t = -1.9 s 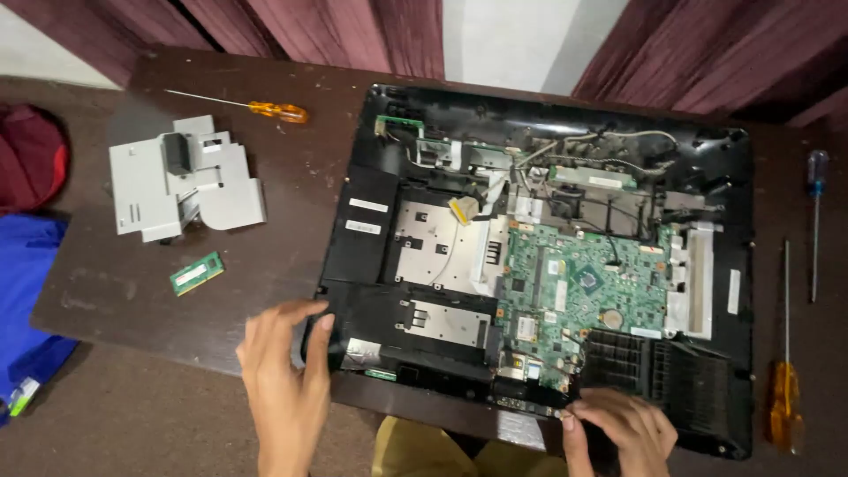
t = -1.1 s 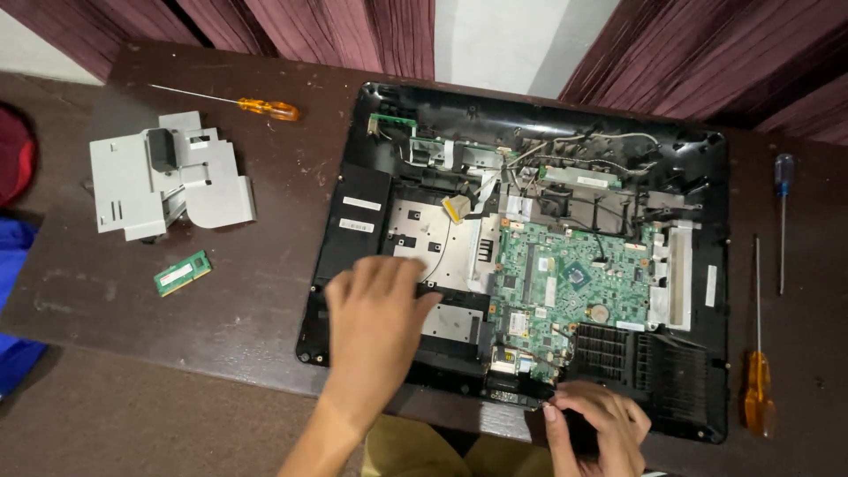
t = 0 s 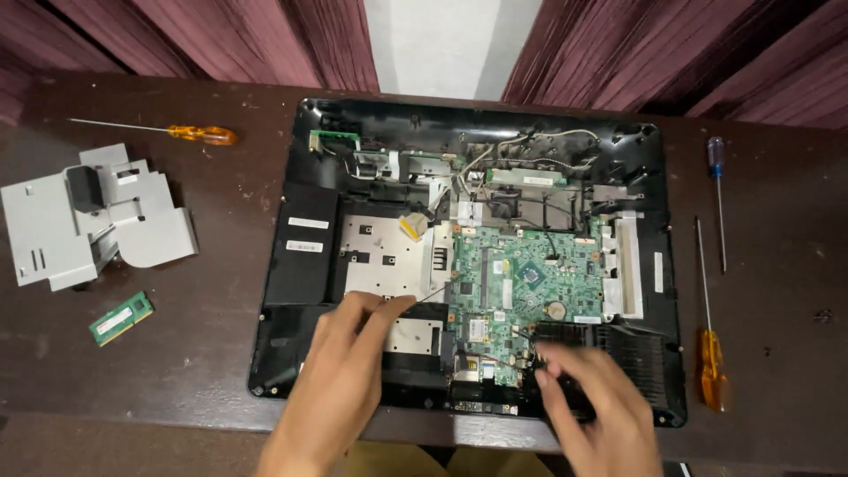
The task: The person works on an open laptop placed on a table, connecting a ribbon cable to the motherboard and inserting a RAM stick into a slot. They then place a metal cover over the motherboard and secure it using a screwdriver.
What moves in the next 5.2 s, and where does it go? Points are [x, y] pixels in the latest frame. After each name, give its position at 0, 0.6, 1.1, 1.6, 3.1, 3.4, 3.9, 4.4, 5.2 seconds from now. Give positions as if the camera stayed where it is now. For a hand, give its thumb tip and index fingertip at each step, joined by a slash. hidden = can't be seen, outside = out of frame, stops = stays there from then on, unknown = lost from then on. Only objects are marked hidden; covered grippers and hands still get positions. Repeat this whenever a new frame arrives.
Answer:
long thin black wire: [427, 297] [415, 304] [419, 306] [415, 306] [485, 311] [484, 311] [481, 313] [480, 313] hidden
short black wire: [525, 337] [531, 325] [512, 324] [508, 333] [519, 331] [507, 332] stops
left hand: [363, 343]/[407, 297] [340, 335]/[401, 300] [355, 336]/[402, 305] [348, 335]/[399, 302] [465, 318]/[479, 314] [466, 317]/[480, 313] [464, 315]/[478, 313] [454, 315]/[475, 312] [438, 323]/[475, 316]
right hand: [543, 379]/[537, 344] [531, 341]/[523, 315] [506, 338]/[500, 306] [495, 340]/[492, 330] [525, 340]/[517, 330] [514, 340]/[505, 327] [510, 342]/[501, 333] [506, 343]/[499, 333] [501, 345]/[510, 322]

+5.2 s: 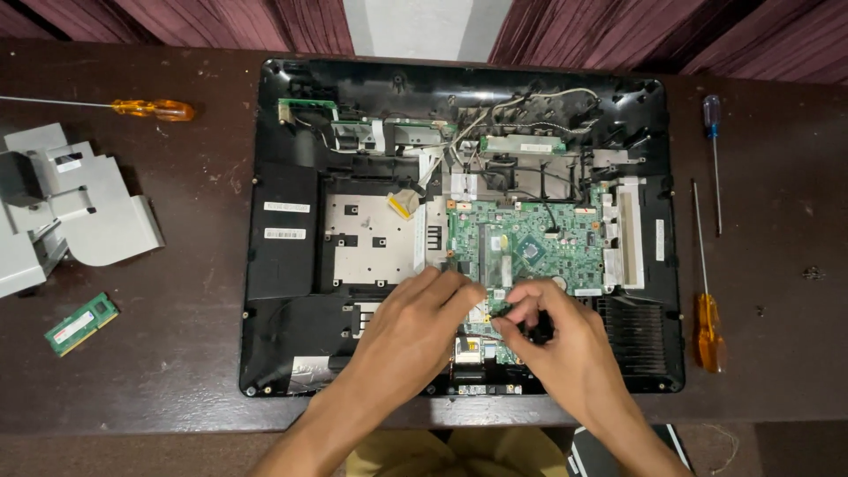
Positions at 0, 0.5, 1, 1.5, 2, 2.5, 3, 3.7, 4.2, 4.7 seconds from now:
left hand: [434, 310]/[474, 302] [455, 316]/[479, 305] [470, 314]/[474, 322] [473, 326]/[466, 342] [468, 317]/[468, 334] [474, 315]/[467, 334] [481, 318]/[478, 318] [471, 328]/[470, 339] [474, 319]/[481, 318] [486, 311]/[477, 285]
right hand: [500, 328]/[509, 303] [500, 329]/[510, 299] [500, 332]/[511, 296] [503, 331]/[510, 296] [501, 330]/[497, 324] [499, 330]/[505, 314] [500, 328]/[515, 321] [506, 330]/[506, 307] [505, 329]/[503, 324] [504, 335]/[511, 301]

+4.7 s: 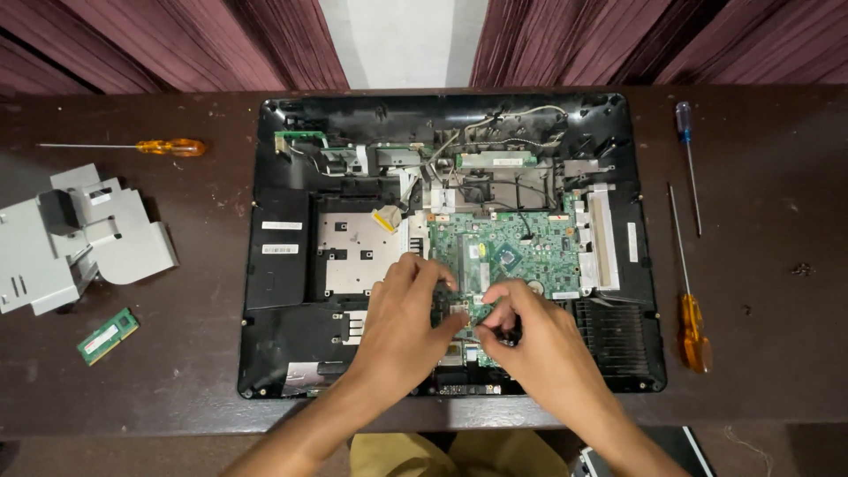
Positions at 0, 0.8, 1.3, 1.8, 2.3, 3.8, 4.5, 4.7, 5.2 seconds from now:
short black wire: [481, 323] [482, 323] [479, 322] [480, 325] [479, 328] [476, 323] [487, 329] [506, 318] [501, 317]
left hand: [464, 314]/[454, 290] [456, 312]/[460, 292] [457, 314]/[461, 294] [458, 314]/[462, 295] [455, 315]/[463, 294] [453, 316]/[463, 298] [461, 315]/[464, 291] [456, 294]/[449, 265] [446, 292]/[447, 277]
right hand: [483, 337]/[488, 304] [483, 332]/[488, 302] [481, 333]/[487, 300] [483, 334]/[487, 302] [480, 337]/[483, 299] [483, 335]/[474, 325] [486, 339]/[482, 324] [513, 336]/[508, 312] [510, 370]/[514, 356]

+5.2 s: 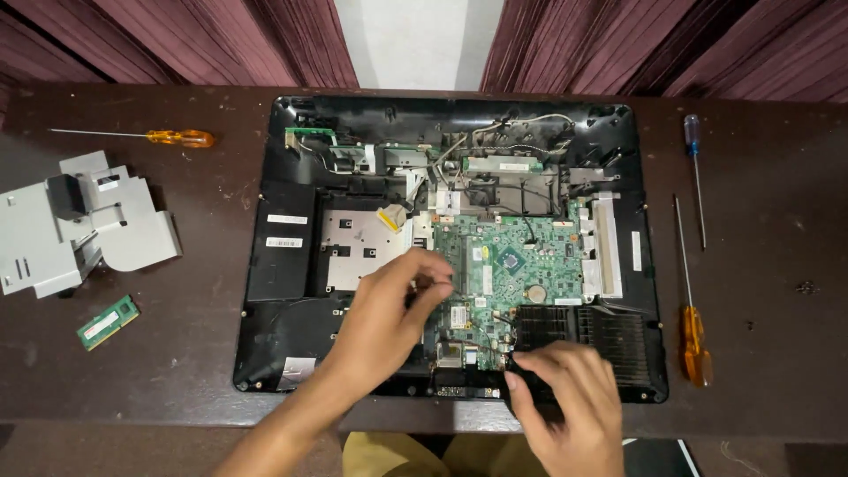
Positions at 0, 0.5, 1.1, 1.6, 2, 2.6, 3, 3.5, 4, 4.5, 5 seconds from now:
long thin black wire: [452, 281] [460, 298] stops
short black wire: [504, 319] [504, 319] [489, 314] stops
left hand: [448, 293]/[450, 278] [448, 298]/[454, 294] [446, 294]/[450, 296] [446, 290]/[445, 300] [438, 291]/[448, 303] [442, 291]/[448, 300] [435, 295]/[446, 303] [427, 294]/[450, 298] [427, 297]/[450, 297] [410, 306]/[451, 299] [439, 302]/[458, 292]
right hand: [509, 374]/[513, 360] [494, 365]/[498, 330] [486, 339]/[483, 312] [487, 341]/[482, 310] [488, 342]/[480, 311] [506, 347]/[471, 310] [509, 348]/[468, 310] [509, 348]/[466, 307] [509, 347]/[470, 311] [510, 343]/[475, 314] [511, 351]/[470, 316]

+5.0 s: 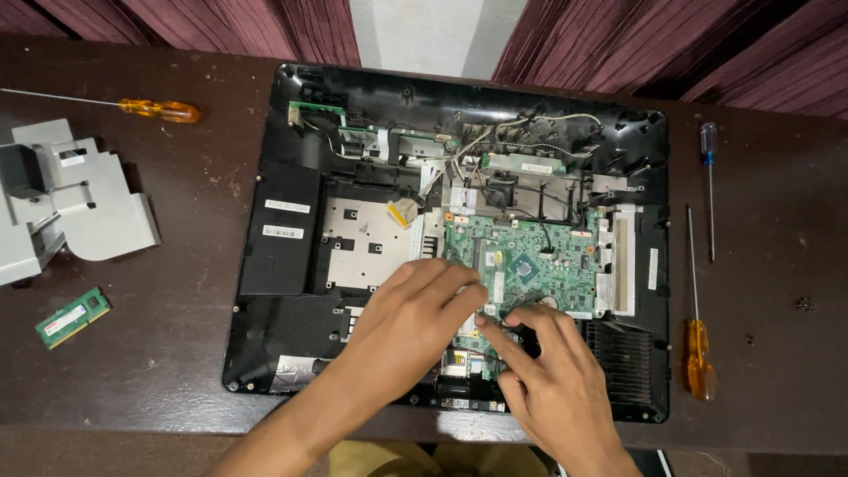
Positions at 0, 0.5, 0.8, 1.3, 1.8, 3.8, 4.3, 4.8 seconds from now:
green RAM stick: [73, 318] [73, 318] [73, 318] [73, 318] [73, 318] [73, 318] [71, 328] [175, 378]
left hand: [454, 306]/[478, 299] [472, 379]/[448, 348] [474, 406]/[455, 374] [472, 402]/[453, 371] [470, 410]/[453, 373] [31, 368]/outside [67, 344]/[38, 349] [117, 418]/[106, 441]
right hand: [521, 359]/[482, 321] [518, 356]/[483, 323] [515, 356]/[484, 319] [510, 360]/[478, 314] [516, 327]/[491, 293] unknown

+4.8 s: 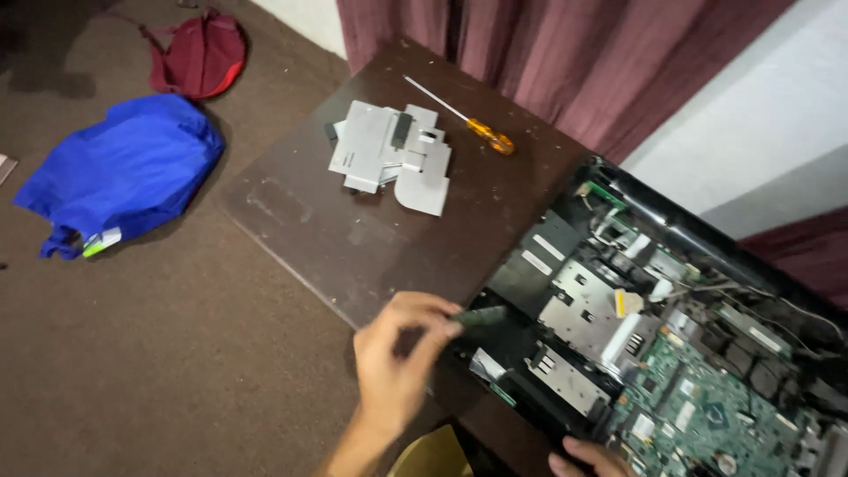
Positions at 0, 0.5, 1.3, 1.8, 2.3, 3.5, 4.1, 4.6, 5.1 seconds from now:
green RAM stick: [477, 318] [536, 367] [594, 449] [779, 458] [711, 406] [681, 405] stops
left hand: [453, 320]/[443, 330] [513, 374]/[511, 390] [606, 398]/[598, 372] outside/[714, 420] [697, 440]/[683, 391] [682, 450]/[675, 383] stops
right hand: [554, 462]/[559, 454] [569, 473]/[580, 445] [607, 464]/[608, 451] outside/[797, 455] [714, 429]/[719, 401] [693, 425]/[710, 384] [695, 421]/[710, 382] [701, 423]/[716, 387] [692, 424]/[712, 386]

